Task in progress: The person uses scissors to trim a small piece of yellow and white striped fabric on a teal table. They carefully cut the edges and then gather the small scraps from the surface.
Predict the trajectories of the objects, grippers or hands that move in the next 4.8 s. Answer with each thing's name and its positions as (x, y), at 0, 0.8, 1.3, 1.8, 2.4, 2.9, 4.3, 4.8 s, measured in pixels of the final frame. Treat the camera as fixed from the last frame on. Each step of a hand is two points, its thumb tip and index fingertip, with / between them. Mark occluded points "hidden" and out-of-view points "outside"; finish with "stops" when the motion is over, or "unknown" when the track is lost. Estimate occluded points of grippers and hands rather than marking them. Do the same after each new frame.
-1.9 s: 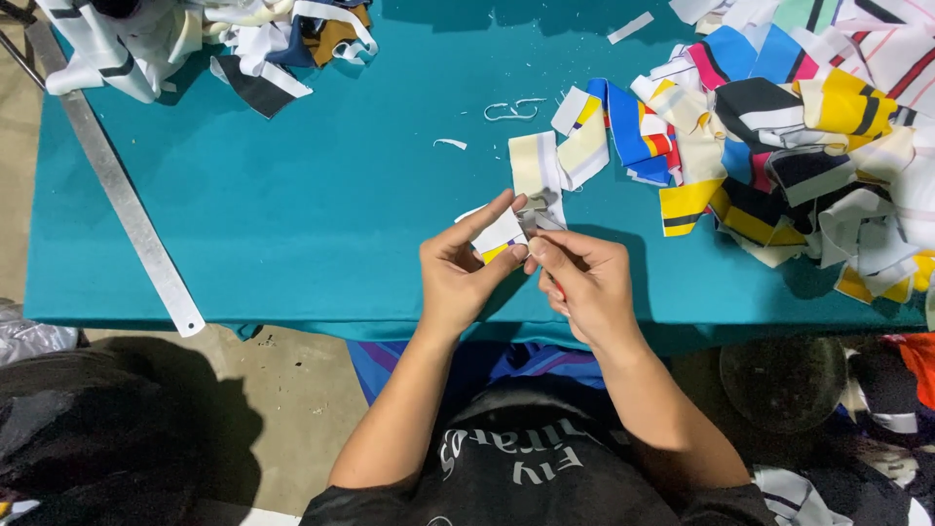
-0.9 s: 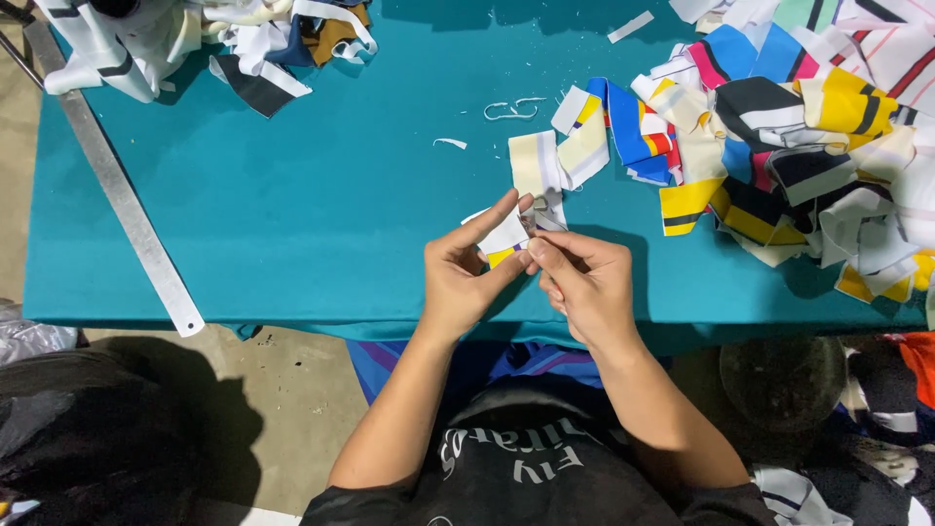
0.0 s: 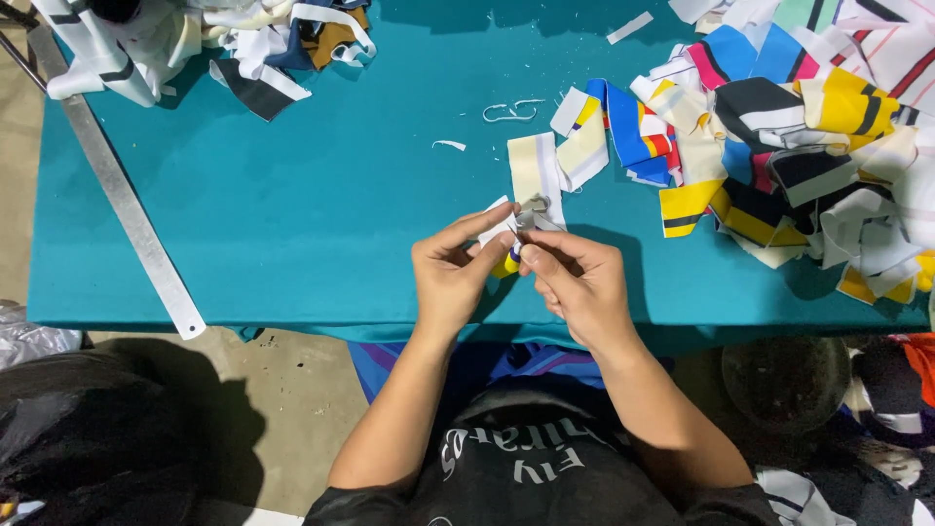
red and green thread snips: (535, 234) (532, 237) (539, 256) (534, 237) stops

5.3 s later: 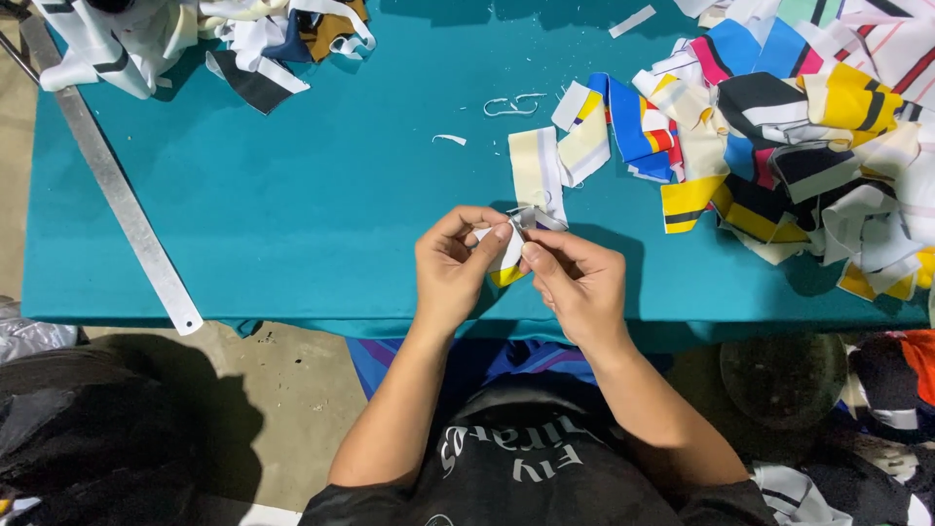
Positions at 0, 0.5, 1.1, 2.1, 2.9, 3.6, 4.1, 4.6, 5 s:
red and green thread snips: (532, 232) (530, 233) (530, 233) (597, 182) (638, 208) stops
yellow and white fabric strip with purple stripe: (516, 234) (514, 234) (516, 235) (521, 236) (442, 192) (691, 153) (696, 146) (693, 161) hidden
cream fabric strip with yellow patch: (583, 139) (583, 139) (583, 139) (583, 139) (583, 139) (583, 139) (580, 124) (673, 91) (662, 72)
white fabric trimmings and threads: (513, 105) (513, 105) (513, 105) (513, 105) (513, 105) (513, 105) (509, 110) (506, 113) (503, 150)
left hand: (508, 226)/(507, 220) (507, 228)/(507, 224) (506, 233)/(505, 225) (484, 225)/(482, 214) (353, 83)/(357, 75) (501, 219)/(500, 219) (560, 159)/(559, 86) (572, 204)/(599, 145) (590, 110)/(598, 40)
right hand: (527, 247)/(521, 234) (527, 249)/(520, 236) (527, 251)/(522, 237) (582, 186)/(588, 165) (505, 270)/(498, 282) (707, 112)/(735, 120) (574, 164)/(568, 113) (704, 54)/(694, 48) (629, 84)/(634, 35)

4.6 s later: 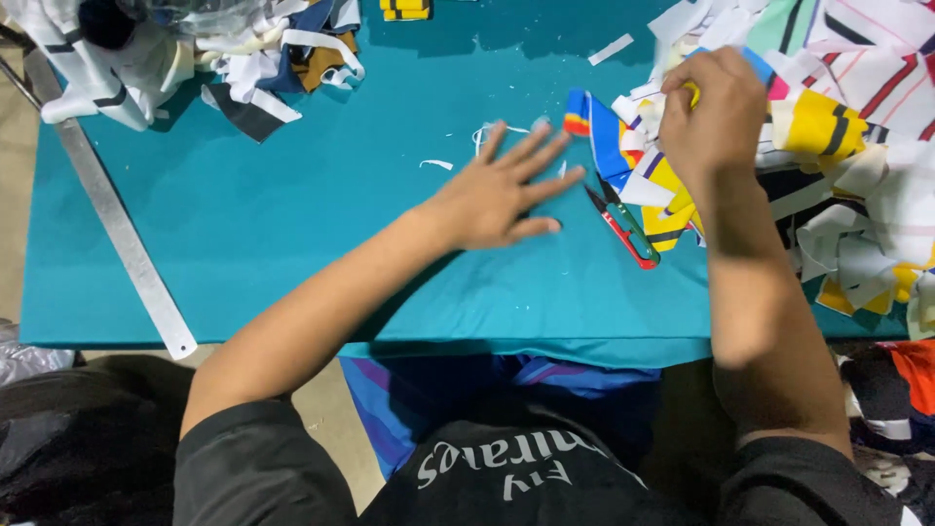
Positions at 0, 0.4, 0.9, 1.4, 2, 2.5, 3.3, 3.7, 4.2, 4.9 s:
yellow and white fabric strip with purple stripe: (675, 183) hidden hidden hidden (562, 204) stops
cream fabric strip with yellow patch: (650, 120) (634, 107) (653, 110) (652, 97) (594, 105) (594, 105) (594, 105) (594, 105) (594, 105) hidden
white fabric trimmings and threads: (494, 139) (491, 173) (501, 158) (506, 158) (476, 150) (476, 150) (476, 150) (474, 148) (476, 154) (518, 144)
left hand: (559, 225)/(584, 168) (575, 134)/(581, 68) (587, 95)/(571, 90) (554, 134)/(564, 109) (416, 78)/(439, 76) (403, 75)/(430, 86) (428, 93)/(436, 87) (429, 90)/(436, 87) (439, 101)/(434, 73) (556, 145)/(548, 74)
right hand: (683, 81)/(673, 75) (611, 110)/(614, 65) (621, 125)/(613, 129) (643, 120)/(633, 122) (491, 131)/(508, 68) (475, 108)/(482, 49) (517, 92)/(528, 51) (479, 148)/(481, 81) (478, 158)/(473, 97) (563, 66)/(563, 42)

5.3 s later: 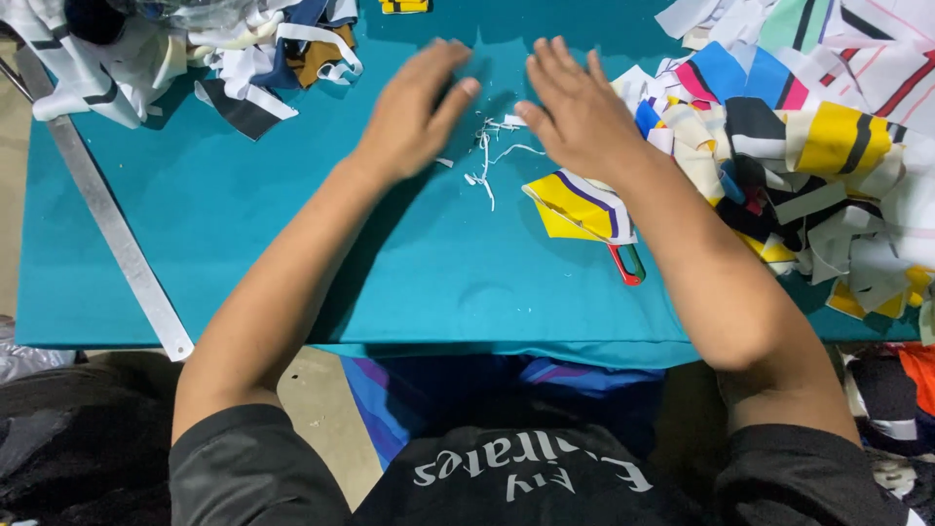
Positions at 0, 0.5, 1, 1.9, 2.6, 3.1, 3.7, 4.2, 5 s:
white fabric trimmings and threads: (494, 146) (522, 142) (493, 151) (493, 121) (499, 119) (477, 134) (489, 135) stops
left hand: (474, 91)/(472, 52) (521, 153)/(530, 101) (440, 145)/(419, 122) (470, 107)/(483, 95) (471, 104)/(486, 91) (409, 73)/(423, 33) (426, 82)/(450, 75) (454, 118)/(476, 103) (458, 98)/(470, 86)
right hand: (518, 108)/(523, 61) (567, 88)/(555, 76) (525, 141)/(519, 130) (514, 130)/(499, 115) (562, 100)/(591, 71) (495, 111)/(472, 104) (512, 103)/(495, 78) (497, 147)/(488, 100) (500, 122)/(480, 98)

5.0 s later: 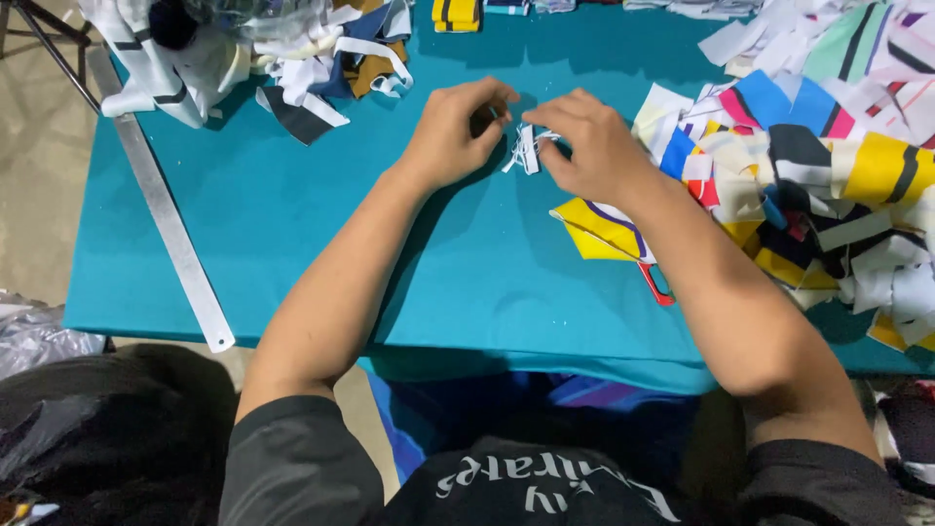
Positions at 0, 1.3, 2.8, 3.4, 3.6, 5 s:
white fabric trimmings and threads: (527, 148) (520, 147) (518, 158) (534, 157) (525, 156) (591, 80)
left hand: (506, 111)/(518, 99) (509, 101)/(516, 92) (479, 111)/(515, 94) (475, 113)/(513, 94) (476, 111)/(513, 92) (543, 158)/(565, 119)
right hand: (543, 135)/(525, 111) (509, 164)/(504, 127) (525, 149)/(505, 123) (567, 136)/(557, 118) (539, 153)/(517, 134) (594, 74)/(588, 63)

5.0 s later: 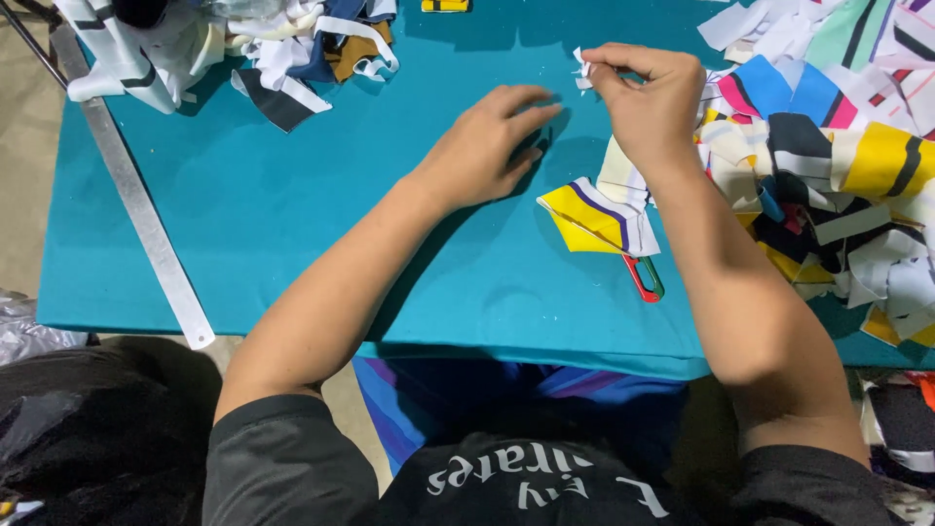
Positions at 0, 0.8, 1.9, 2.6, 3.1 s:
white fabric trimmings and threads: (584, 70) (575, 73) (569, 74) (537, 108) (539, 101)
left hand: (535, 152)/(557, 111) (506, 148)/(510, 125) (527, 144)/(518, 143) (529, 95)/(534, 109) (531, 93)/(522, 107)
right hand: (588, 64)/(582, 53) (580, 68)/(575, 53) (575, 67)/(569, 54) (543, 96)/(537, 80) (543, 93)/(540, 75)

